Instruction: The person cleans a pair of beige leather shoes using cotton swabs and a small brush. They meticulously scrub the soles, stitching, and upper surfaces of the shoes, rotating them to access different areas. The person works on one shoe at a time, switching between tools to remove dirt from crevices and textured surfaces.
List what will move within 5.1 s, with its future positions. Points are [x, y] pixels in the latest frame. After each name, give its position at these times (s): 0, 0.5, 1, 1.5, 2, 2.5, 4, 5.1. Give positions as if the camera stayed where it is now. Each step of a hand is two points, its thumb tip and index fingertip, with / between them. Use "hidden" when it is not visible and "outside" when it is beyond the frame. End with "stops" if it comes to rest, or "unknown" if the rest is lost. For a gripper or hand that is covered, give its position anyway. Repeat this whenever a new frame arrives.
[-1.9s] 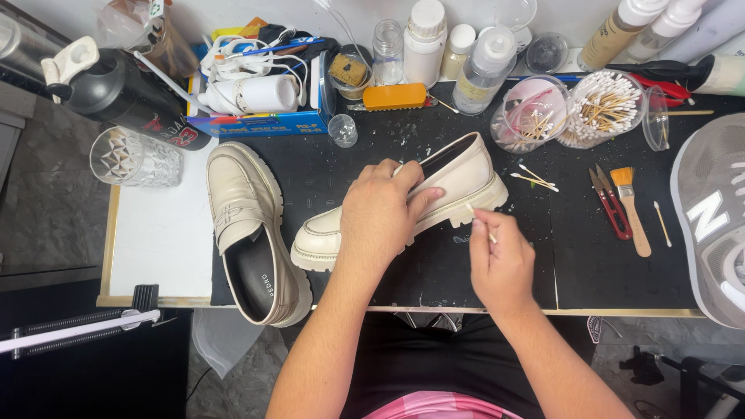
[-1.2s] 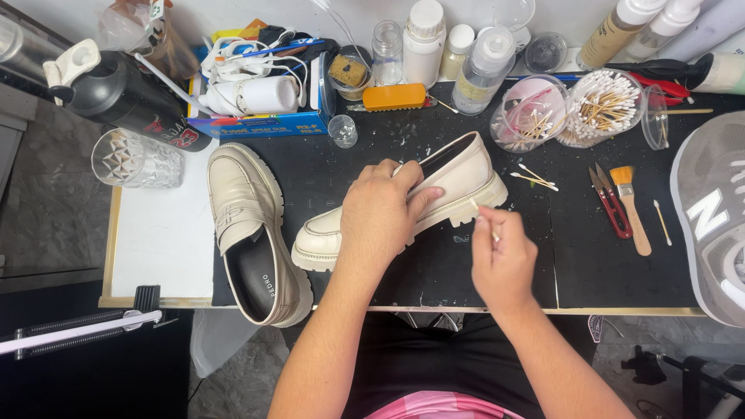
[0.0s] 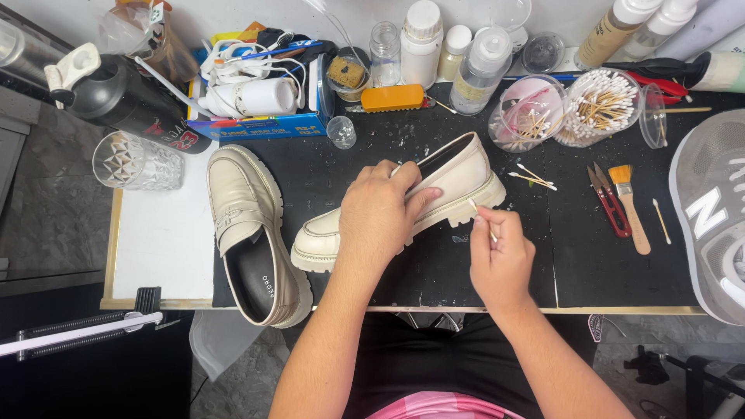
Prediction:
beige leather loafer: [409, 199] [408, 198] [409, 198] [411, 198] [411, 198] [412, 199] [408, 206] [428, 192]
wooden cotton swab: [483, 220] [477, 235] [501, 217] [514, 210] [513, 197] [515, 195] [498, 251] [534, 169]
left hand: [440, 193]/[413, 186] [439, 194]/[412, 187] [442, 193]/[414, 186] [441, 192]/[415, 185] [443, 194]/[415, 186] [444, 195]/[421, 183] [403, 252]/[398, 243] [439, 237]/[431, 227]
right hand: [474, 222]/[475, 217] [475, 231]/[476, 224] [500, 215]/[502, 211] [510, 210]/[510, 203] [513, 198]/[510, 190] [513, 196]/[509, 191] [455, 312]/[487, 265] [531, 175]/[528, 163]

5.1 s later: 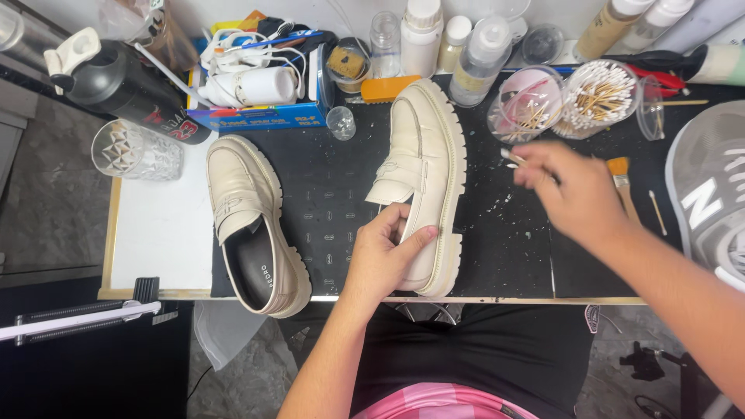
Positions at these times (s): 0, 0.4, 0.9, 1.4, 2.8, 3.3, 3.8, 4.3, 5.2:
wooden cotton swab: [526, 164] [516, 39] [512, 136] [471, 278] [470, 284] [462, 286] [462, 296] stops
left hand: [434, 230]/[426, 221] [433, 231]/[424, 223] [437, 227]/[429, 220] [443, 225]/[433, 220] stops
right hand: [524, 170]/[521, 158] [517, 44]/[521, 41] [515, 147]/[510, 140] [469, 281]/[466, 273] [464, 283]/[464, 274] [454, 289]/[460, 287] [454, 294]/[458, 293] [454, 290]/[458, 293] [453, 287]/[459, 293]

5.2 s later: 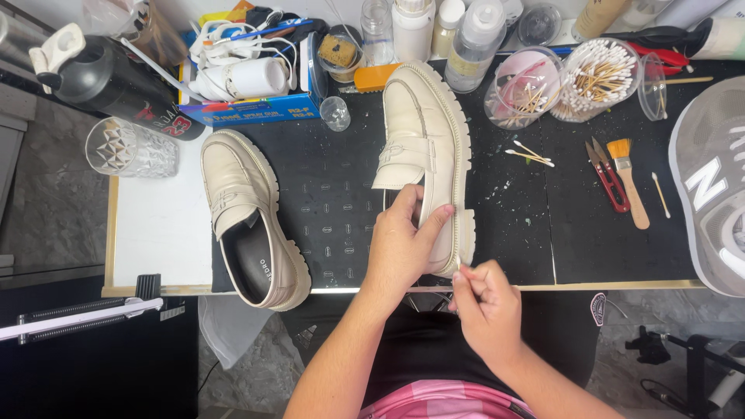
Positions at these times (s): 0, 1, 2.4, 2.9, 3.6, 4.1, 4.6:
wooden cotton swab: [468, 279] [466, 281] [474, 273] [480, 263] [478, 273] [480, 262] [552, 162]
right hand: [457, 273]/[463, 278] [456, 277]/[460, 281] [470, 269]/[464, 262] [473, 262]/[467, 255] [471, 264]/[467, 255] [475, 261]/[470, 254] [546, 165]/[542, 158]

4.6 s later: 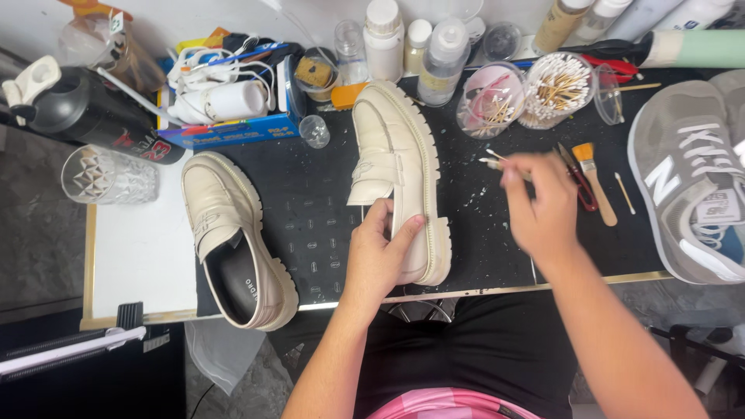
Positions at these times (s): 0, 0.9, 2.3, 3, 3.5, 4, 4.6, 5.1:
wooden cotton swab: [494, 163] [502, 161] [471, 198] [455, 266] [452, 265] stops
right hand: [508, 173]/[504, 166] [518, 169]/[517, 160] [477, 199]/[473, 196] [450, 268]/[447, 258] [445, 271]/[445, 262] stops

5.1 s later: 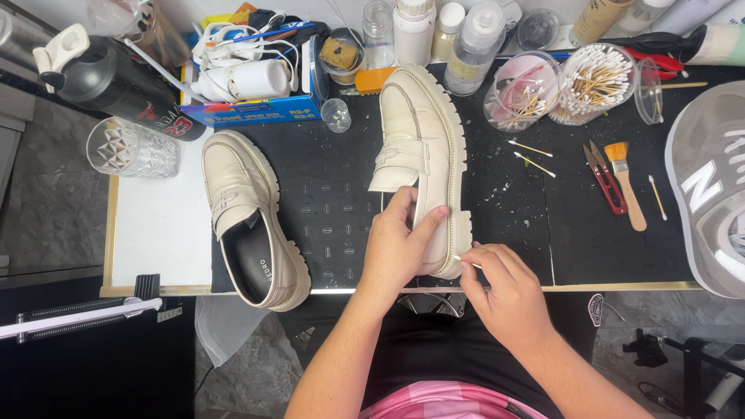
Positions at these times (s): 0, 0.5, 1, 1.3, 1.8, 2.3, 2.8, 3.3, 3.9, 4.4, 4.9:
wooden cotton swab: [473, 263] [468, 265] [467, 267] [467, 266] [469, 261] [469, 262] [474, 264] [466, 215] [459, 172] [456, 200] [464, 229]
right hand: [463, 266]/[467, 258] [462, 266]/[465, 258] [459, 267]/[463, 261] [461, 267]/[463, 259] [460, 265]/[463, 259] [459, 268]/[463, 260] [466, 266]/[467, 258] [467, 225]/[466, 214] [468, 184]/[469, 175] [462, 209]/[468, 200] [469, 237]/[475, 229]

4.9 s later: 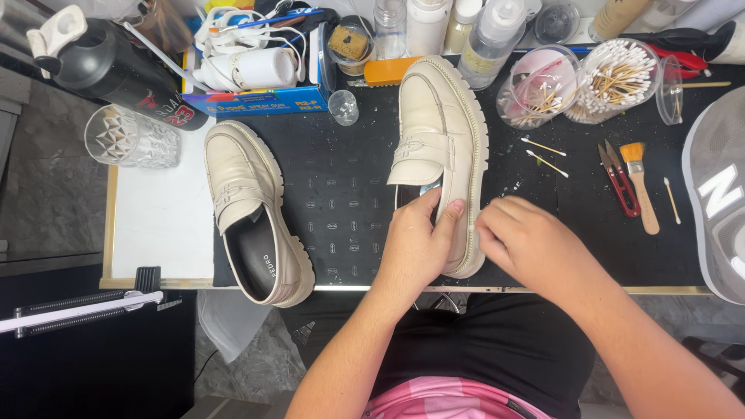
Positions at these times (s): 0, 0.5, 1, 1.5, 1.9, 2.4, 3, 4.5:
beige leather loafer: [441, 165] [438, 161] [437, 161] [425, 168] [434, 169] [429, 169] [432, 170] [424, 169]
wooden cotton swab: [480, 228] [477, 259] [477, 250] [485, 257] [555, 215] stops
small wooden-handled brush: [639, 186] [639, 186] [639, 186] [639, 186] [639, 186] [637, 173] [579, 216] [500, 266]
left hand: [460, 200]/[452, 201] [458, 198]/[443, 200] [461, 196]/[443, 200] [461, 205]/[442, 209] [477, 224]/[463, 221] [468, 266]/[460, 257] [474, 263]/[463, 257] [470, 253]/[462, 252]
right hand: [479, 234]/[486, 225] [475, 268]/[481, 257] [476, 262]/[482, 252] [479, 260]/[480, 256] [560, 218]/[566, 204] [641, 207]/[656, 194] [550, 209]/[560, 211] [483, 265]/[491, 269]

